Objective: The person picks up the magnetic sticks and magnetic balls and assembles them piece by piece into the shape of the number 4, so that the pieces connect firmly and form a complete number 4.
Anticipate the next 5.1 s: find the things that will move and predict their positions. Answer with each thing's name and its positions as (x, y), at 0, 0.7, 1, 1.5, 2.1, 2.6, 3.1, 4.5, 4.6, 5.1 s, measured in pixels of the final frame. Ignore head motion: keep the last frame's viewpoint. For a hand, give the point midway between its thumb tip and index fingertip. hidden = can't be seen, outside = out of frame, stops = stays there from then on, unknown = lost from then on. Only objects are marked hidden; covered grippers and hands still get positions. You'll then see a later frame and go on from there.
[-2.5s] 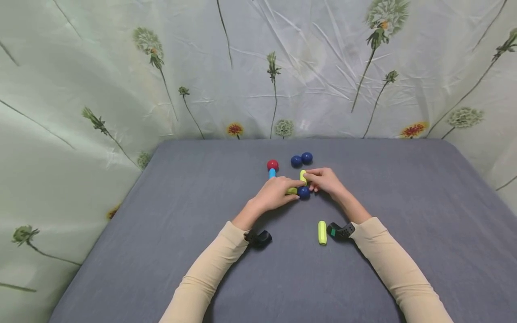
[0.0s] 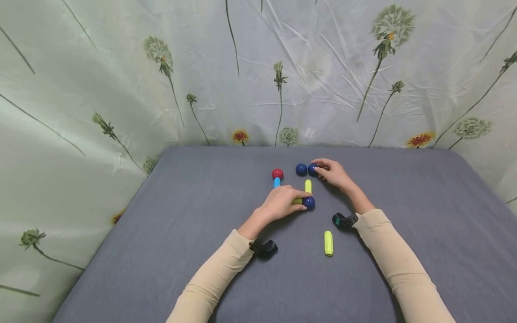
left hand: (308, 203) (308, 203) (308, 202) (308, 202) (308, 202) (306, 198) (287, 184) (283, 187) stops
right hand: (312, 166) (312, 171) (311, 172) (310, 172) (308, 173) (309, 174) (310, 175) (333, 231) (332, 237) (327, 241)

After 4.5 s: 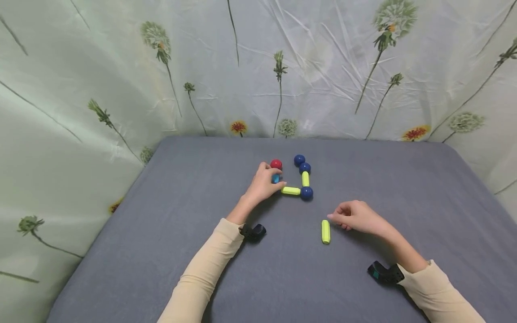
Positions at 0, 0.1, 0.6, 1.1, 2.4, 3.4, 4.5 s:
yellow-green magnetic stick: (326, 231) (326, 231) (326, 231) (318, 219) (308, 208) stops
right hand: (331, 221) (330, 227) (325, 231) (316, 220) (305, 208) (315, 197) (305, 156)

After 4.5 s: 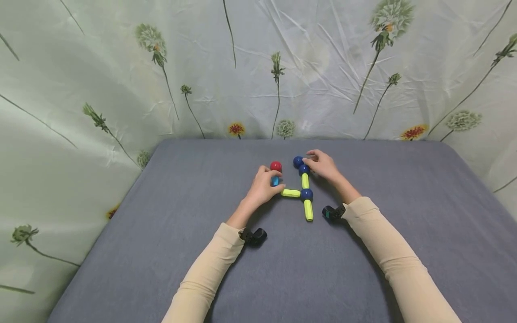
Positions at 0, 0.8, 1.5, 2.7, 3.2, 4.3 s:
dark blue magnetic ball: (298, 161) (299, 161) (306, 158) (321, 175) (325, 188) (326, 216)
right hand: (304, 157) (295, 159) (304, 156) (319, 174) (323, 187) (324, 215)

